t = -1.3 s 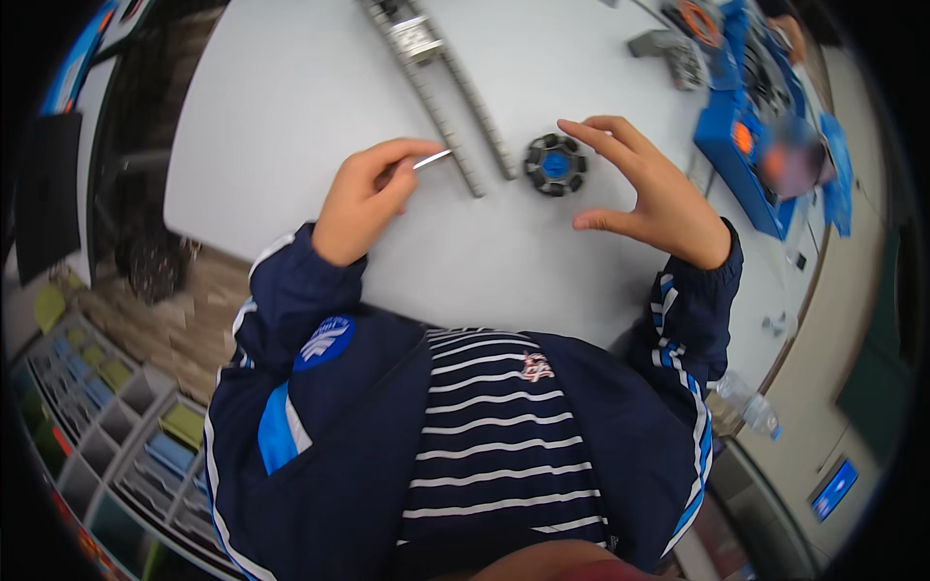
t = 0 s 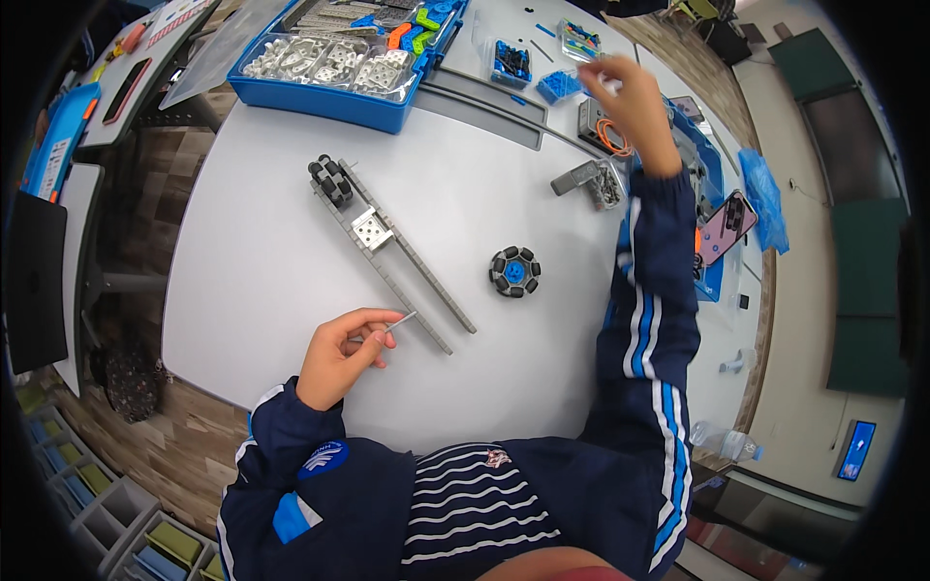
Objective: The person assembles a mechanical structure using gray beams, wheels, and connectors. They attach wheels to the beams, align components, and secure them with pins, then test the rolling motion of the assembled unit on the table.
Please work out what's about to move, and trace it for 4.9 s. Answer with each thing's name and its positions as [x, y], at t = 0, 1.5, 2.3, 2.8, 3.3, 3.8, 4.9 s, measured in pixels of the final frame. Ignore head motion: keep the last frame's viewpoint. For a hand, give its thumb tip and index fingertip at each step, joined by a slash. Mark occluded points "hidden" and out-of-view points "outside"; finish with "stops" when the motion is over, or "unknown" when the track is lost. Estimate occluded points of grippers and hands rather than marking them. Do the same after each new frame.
gray double-beam assembly: [382, 244] [382, 244] [382, 244] [400, 264] [402, 263] [402, 267] [389, 247]
thin metal shaft: [400, 321] [417, 332] [426, 362] [413, 346] [426, 356] [420, 348] [400, 331]
small black shaft collar: hidden [437, 323] [442, 354] [409, 348] [421, 358] [416, 350] [394, 335]
left hand: [381, 334]/[399, 319] [395, 346]/[413, 334] [408, 370]/[422, 362] [393, 361]/[405, 349] [402, 370]/[414, 358] [399, 363]/[411, 349] [379, 349]/[386, 336]
right hand: [582, 77]/[586, 69] [447, 332]/[440, 317] [452, 359]/[441, 346] [458, 348]/[459, 326] [457, 352]/[456, 331] [456, 355]/[455, 333] [447, 363]/[444, 340]

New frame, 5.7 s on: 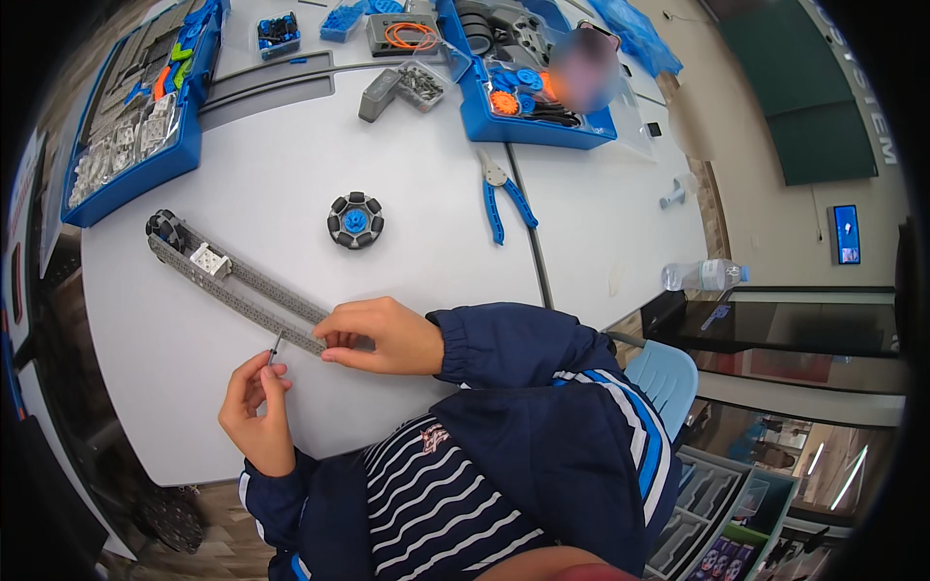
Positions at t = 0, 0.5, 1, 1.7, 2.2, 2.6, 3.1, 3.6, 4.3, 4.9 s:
gray double-beam assembly: [230, 276] [230, 274] [231, 276] [236, 292] [239, 293] [236, 291] [237, 280] [219, 293] [205, 305] [205, 305]
omni wheel with blue hub: [355, 221] [355, 221] [355, 221] [355, 221] [355, 221] [355, 221] [355, 221] [355, 221] [347, 228] [323, 299]
left hand: [266, 369]/[268, 354] [266, 367]/[267, 353] [267, 368]/[268, 353] [278, 362]/[278, 345] [278, 360]/[277, 344] [278, 362]/[277, 344] [280, 363]/[274, 346] [285, 360]/[279, 345] stops
right hand: [330, 358]/[319, 338] [329, 359]/[322, 336] [333, 353]/[322, 334] [356, 323]/[332, 321] [352, 328]/[324, 324] [342, 342]/[306, 314] [335, 350]/[318, 317] [333, 365]/[312, 339] [348, 240]/[344, 192] [336, 261]/[338, 268]

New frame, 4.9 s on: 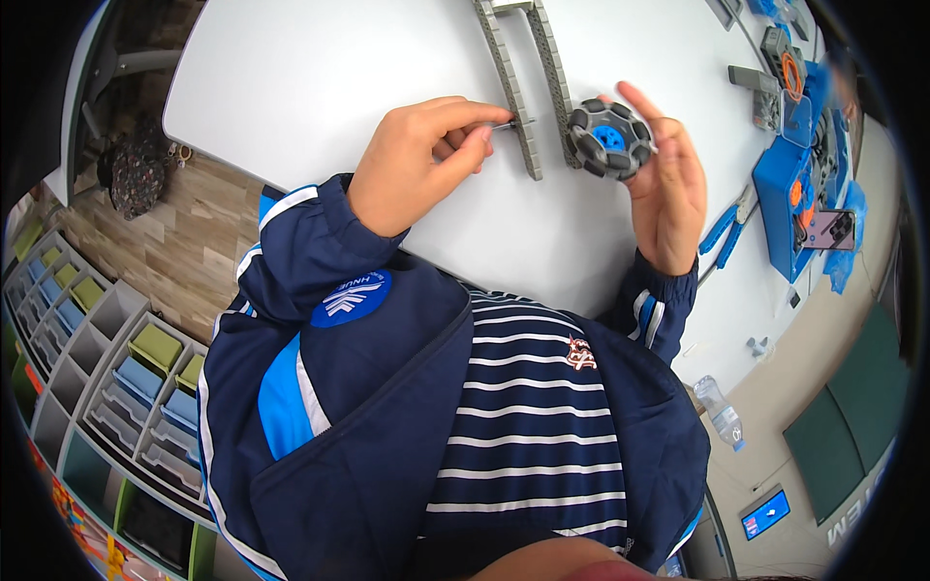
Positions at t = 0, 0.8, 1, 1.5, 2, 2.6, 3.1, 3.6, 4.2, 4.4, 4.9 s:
omni wheel with blue hub: [609, 139] [621, 133] [606, 147] [597, 145] [640, 151] [574, 141] [561, 135] [577, 122] [584, 127] [584, 120] [587, 118]
thin metal shaft: [507, 125] [502, 132] [492, 134] [469, 134] [463, 128] [499, 130] [504, 131] [521, 131] [529, 138] [530, 130] [537, 131]
small black shaft collar: [513, 123] [511, 130] [499, 132] [476, 135] [472, 127] [509, 129] [514, 129] [531, 129] [541, 136] [541, 127] [548, 128]
left hand: [485, 135]/[507, 118] [478, 143]/[501, 127] [469, 143]/[493, 127] [443, 144]/[466, 130] [437, 134]/[460, 124] [477, 139]/[505, 125] [483, 138]/[510, 127] [502, 133]/[530, 127] [511, 136]/[543, 131] [510, 129]/[540, 124] [525, 137]/[547, 129]
right hand: [670, 140]/[650, 139] [623, 149]/[630, 105] [597, 162]/[608, 115] [602, 165]/[604, 116] [645, 206]/[634, 104] [576, 150]/[601, 103] [548, 166]/[585, 118] [567, 152]/[601, 112] [572, 155]/[614, 113] stops

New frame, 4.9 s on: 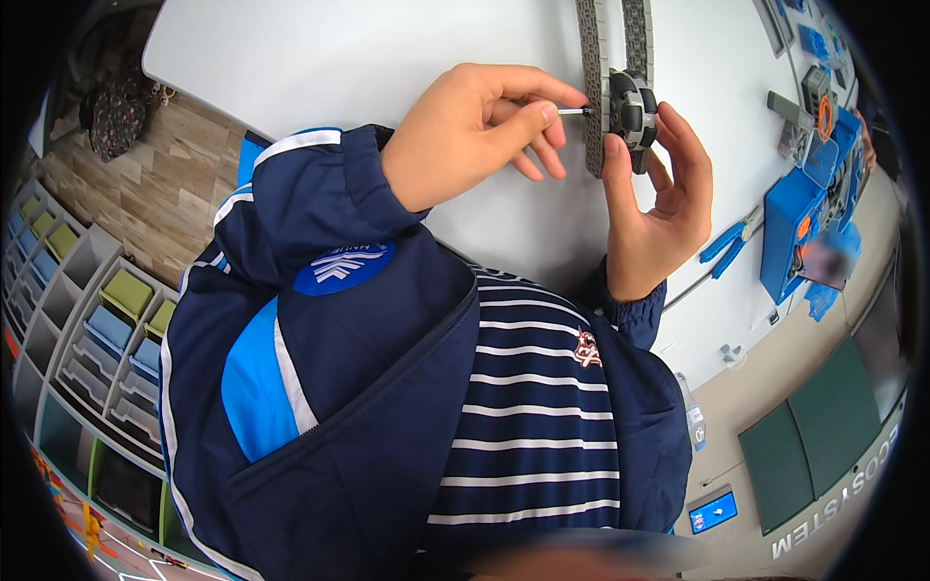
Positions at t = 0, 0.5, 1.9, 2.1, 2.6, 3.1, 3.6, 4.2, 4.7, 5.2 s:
gray double-beam assembly: [596, 26] [596, 26] [596, 26] [596, 26] [590, 41] [613, 41] [623, 46] [619, 51] [606, 50] [583, 50]
omni wheel with blue hub: [631, 110] [623, 114] [623, 114] [623, 114] [635, 117] [649, 120] [653, 119] [652, 116] [643, 120] [648, 152]
thin metal shaft: [573, 110] [530, 108] [579, 175] [563, 131] [577, 113] [592, 119] [599, 118] [596, 117] [589, 113] hidden
small black shaft collar: [586, 110] hidden [589, 177] [652, 168] hidden hidden hidden hidden hidden hidden
left hand: [560, 115]/[581, 110] [511, 107]/[519, 104] [559, 156]/[566, 174] [540, 126]/[548, 136] [564, 114]/[559, 119] [580, 118]/[573, 125] [580, 117]/[580, 124] [581, 119]/[577, 124] [575, 112]/[571, 117] [587, 114]/[605, 113]
right hand: [608, 138]/[662, 105] [598, 139]/[658, 106] [575, 179]/[593, 166] [627, 164]/[649, 156] [591, 155]/[609, 139] [612, 152]/[629, 137] [637, 148]/[635, 134] [631, 148]/[635, 132] [611, 154]/[618, 140] [600, 188]/[614, 172]

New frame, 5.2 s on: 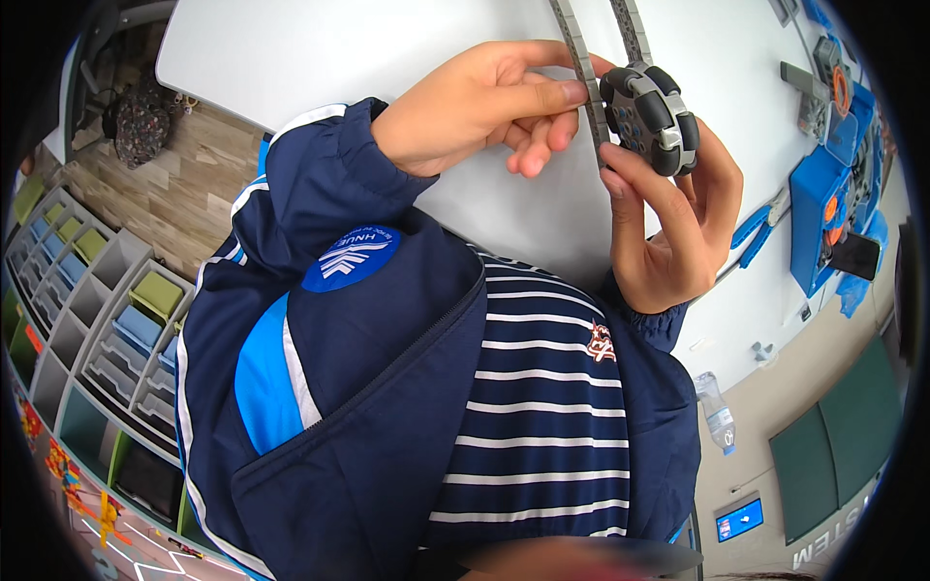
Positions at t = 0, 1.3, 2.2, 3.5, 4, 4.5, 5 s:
omni wheel with blue hub: [650, 119] [693, 116] [734, 152] [647, 106] [648, 110] [640, 102] [631, 99]
left hand: [583, 85]/[607, 87] [590, 109]/[620, 111] [594, 104]/[625, 103] [600, 115]/[627, 100] [601, 117]/[627, 97] [598, 113]/[626, 85] [594, 114]/[609, 64]
right hand: [607, 164]/[615, 143] [618, 125]/[625, 114] [785, 188]/[742, 93] [627, 134]/[700, 109] [629, 131]/[680, 93] [610, 146]/[683, 82] [567, 158]/[659, 78]

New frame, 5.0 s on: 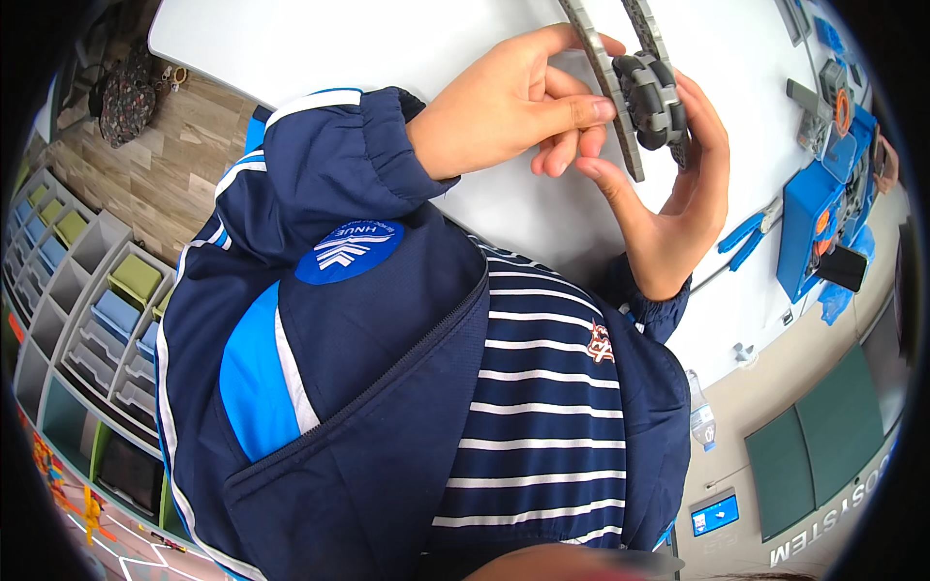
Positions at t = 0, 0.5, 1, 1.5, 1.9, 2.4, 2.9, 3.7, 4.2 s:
gray double-beam assembly: [581, 19] [594, 20] [586, 25] [568, 19] [619, 121] outside [479, 6] [460, 7] [512, 17]
omni wheel with blue hub: [648, 100] [660, 105] [664, 110] [657, 113] [667, 147] [660, 160] [663, 140] [650, 113] [665, 123]
left hand: [611, 111]/[626, 64] [623, 117]/[627, 60] [632, 126]/[630, 74] [627, 138]/[637, 82] [595, 135]/[700, 94] [594, 127]/[694, 109] [600, 145]/[681, 104] [611, 142]/[659, 81] [610, 148]/[686, 84]
right hand: [578, 153]/[680, 83] [563, 162]/[697, 86] [580, 142]/[693, 87] [591, 139]/[690, 86] [606, 181]/[699, 123] [601, 186]/[728, 151] [595, 200]/[727, 132] [582, 216]/[694, 103] [575, 211]/[694, 108]

